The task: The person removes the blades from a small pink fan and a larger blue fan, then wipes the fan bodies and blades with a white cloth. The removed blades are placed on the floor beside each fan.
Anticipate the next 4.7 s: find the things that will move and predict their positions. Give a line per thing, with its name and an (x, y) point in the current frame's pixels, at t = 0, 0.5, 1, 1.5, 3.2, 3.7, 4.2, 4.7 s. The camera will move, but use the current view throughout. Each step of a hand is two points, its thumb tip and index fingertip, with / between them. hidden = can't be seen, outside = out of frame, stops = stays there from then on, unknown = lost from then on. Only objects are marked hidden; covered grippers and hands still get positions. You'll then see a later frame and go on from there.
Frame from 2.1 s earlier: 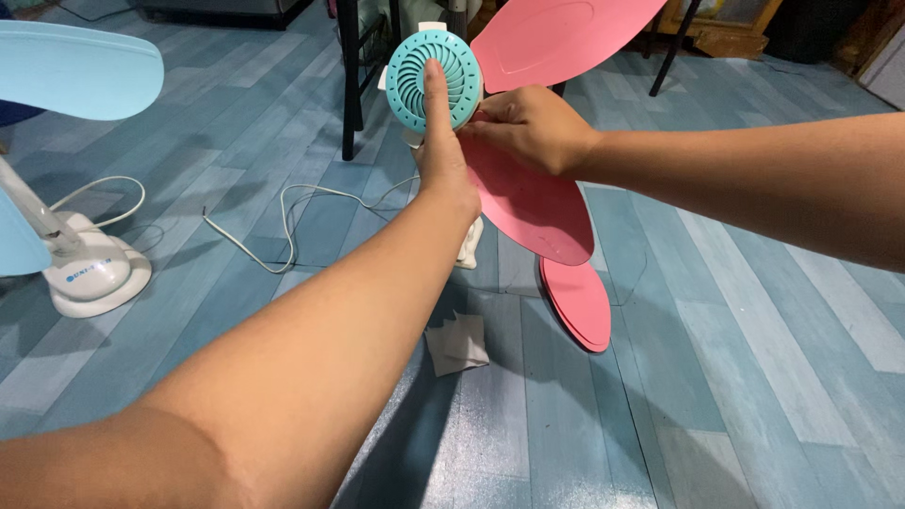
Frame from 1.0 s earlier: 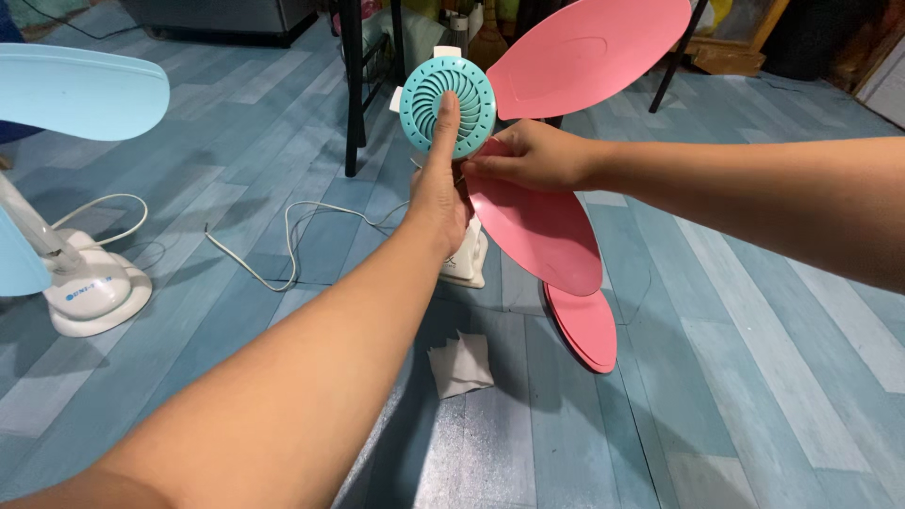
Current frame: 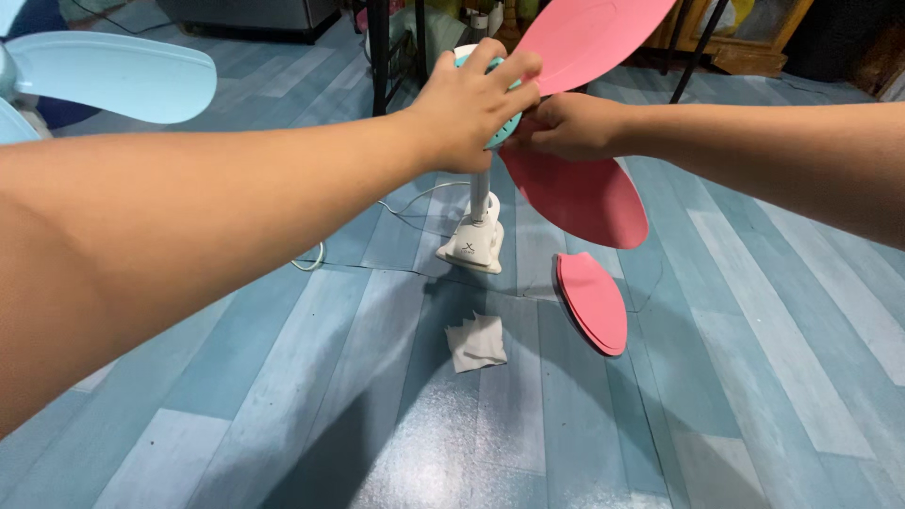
pink fan blade: (577, 192) (587, 185) (595, 175) (602, 276) (601, 296) stops
pink fan blade: (594, 31) (594, 31) (594, 31) (594, 31) (589, 72) (610, 118) stops
left hand: (483, 151)/(528, 99) (487, 147)/(525, 110) (488, 146)/(527, 108) (470, 144)/(515, 110) (504, 140)/(486, 38) (504, 154)/(517, 64) (508, 135)/(520, 73) (512, 142)/(519, 81)
right hand: (522, 147)/(513, 151) (519, 151)/(502, 158) (516, 155)/(516, 161) (599, 228)/(607, 239) (526, 71)/(529, 34) (532, 112)/(527, 88) (534, 106)/(526, 91) (538, 105)/(531, 100)

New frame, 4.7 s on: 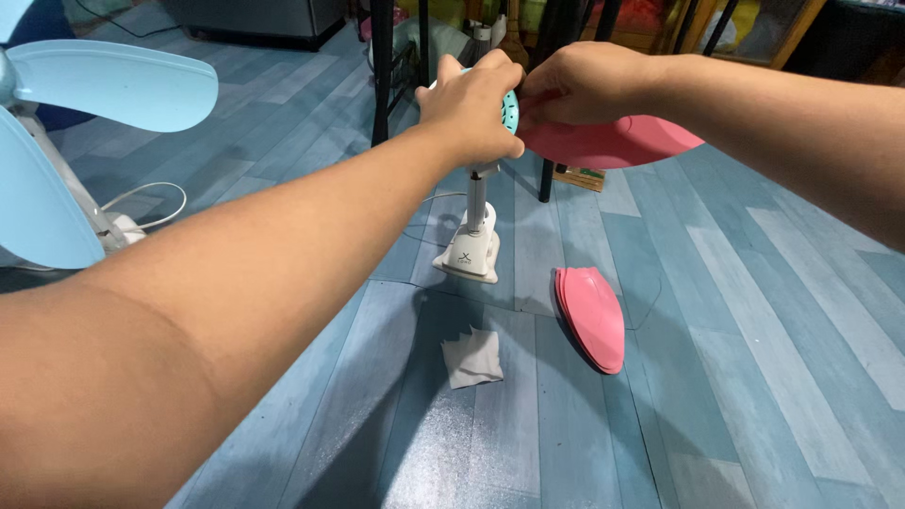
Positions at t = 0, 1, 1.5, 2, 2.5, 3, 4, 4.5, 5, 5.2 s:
pink fan blade: (612, 133) (615, 127) (629, 124) (628, 120) (617, 120) (626, 122) (620, 128) (622, 122) (613, 146) (621, 140)
left hand: (509, 156)/(516, 95) (514, 147)/(519, 93) (525, 148)/(528, 94) (526, 144)/(528, 88) (509, 150)/(516, 83) (515, 146)/(517, 91) (506, 151)/(522, 108) (520, 150)/(518, 92) (514, 156)/(533, 90) (511, 149)/(538, 89)
right hand: (535, 120)/(528, 114) (527, 129)/(538, 120) (536, 128)/(551, 121) (538, 126)/(541, 121) (525, 127)/(528, 116) (533, 120)/(535, 122) (568, 124)/(593, 122) (530, 131)/(531, 108) (535, 129)/(541, 123) (530, 132)/(537, 134)

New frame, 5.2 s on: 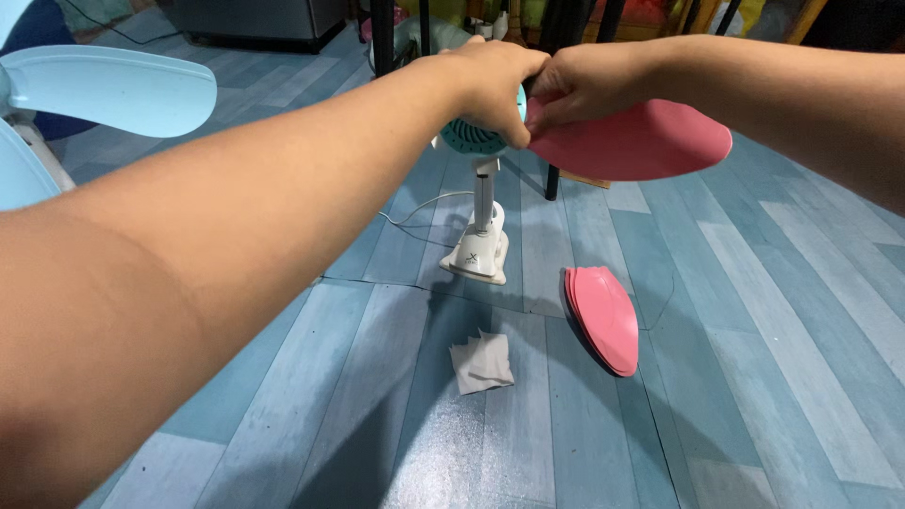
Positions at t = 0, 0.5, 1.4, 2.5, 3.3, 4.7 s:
small white fan with teal hub: (484, 119) (492, 111) (478, 112) (450, 104) (452, 116) (508, 119)
pink fan blade: (629, 136) (624, 133) (564, 208) (575, 245) (604, 319) (604, 319)
left hand: (516, 148)/(542, 86) (529, 122)/(538, 29) (481, 104)/(448, 126) (444, 103)/(468, 109) (420, 117)/(440, 120) (491, 142)/(470, 135)
right hand: (535, 129)/(542, 131) (533, 126)/(532, 123) (509, 156)/(496, 156) (516, 199)/(510, 184) (603, 257)/(623, 263) (526, 233)/(530, 224)

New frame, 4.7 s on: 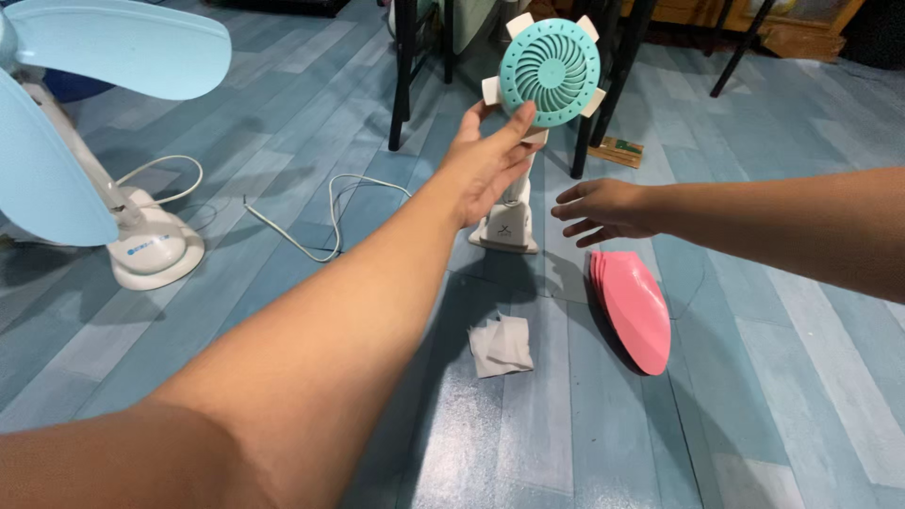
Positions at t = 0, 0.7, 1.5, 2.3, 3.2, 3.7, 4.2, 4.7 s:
white cloth: (501, 346) (501, 346) (501, 346) (501, 346) (498, 341) (508, 249) (561, 174) (702, 32)
left hand: (528, 108)/(501, 101) (479, 226)/(475, 225) (470, 240)/(465, 239) (455, 241)/(454, 242) (480, 246)/(475, 246) (514, 215)/(511, 233) (519, 148)/(532, 170) (486, 85)/(460, 99)
right hand: (555, 213)/(558, 204) (517, 165)/(528, 146) (514, 156)/(521, 153) (516, 153)/(526, 144) (504, 310)/(503, 307) (534, 201)/(523, 208) (616, 86)/(533, 168) (667, 32)/(653, 31)

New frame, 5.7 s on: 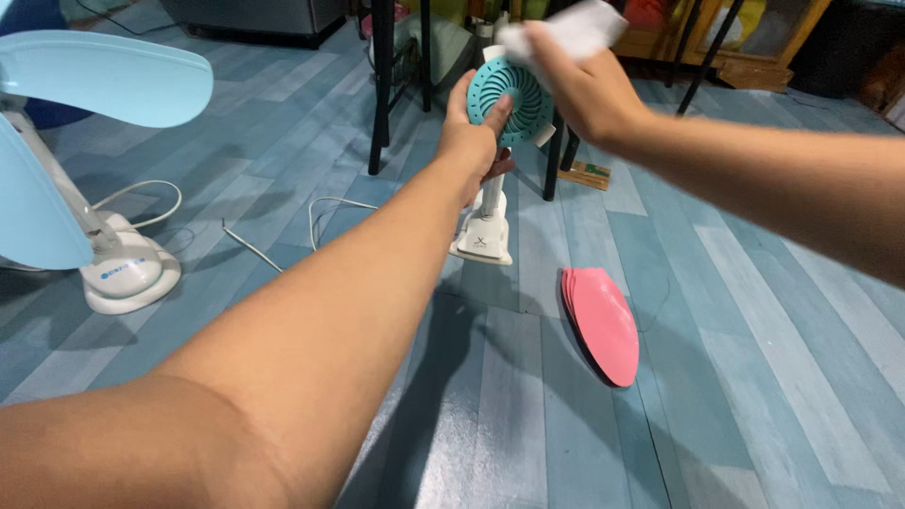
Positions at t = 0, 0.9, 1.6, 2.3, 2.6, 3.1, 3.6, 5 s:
white cloth: (568, 34) (555, 38) (543, 39) (546, 55) (568, 96) (588, 60) (587, 72) (582, 93)
right hand: (536, 38)/(529, 62) (548, 22)/(542, 45) (540, 21)/(545, 33) (574, 10)/(535, 38) (591, 63)/(554, 73) (585, 63)/(559, 75) (571, 67)/(544, 78) (584, 73)/(552, 85)

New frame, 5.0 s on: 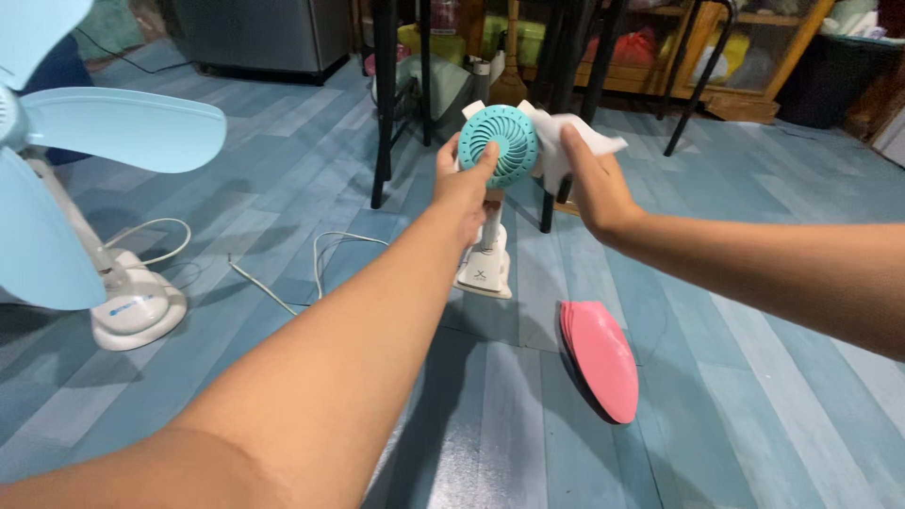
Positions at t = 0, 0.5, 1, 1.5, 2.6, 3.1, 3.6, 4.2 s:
white cloth: (568, 144) (571, 140) (549, 140) (555, 134) (526, 96) (544, 183) (560, 166) (522, 230)
right hand: (569, 129)/(541, 138) (562, 132)/(537, 135) (569, 103)/(523, 123) (582, 94)/(538, 115) (543, 57)/(520, 84) (577, 161)/(533, 174) (599, 149)/(553, 156) (512, 239)/(509, 240)

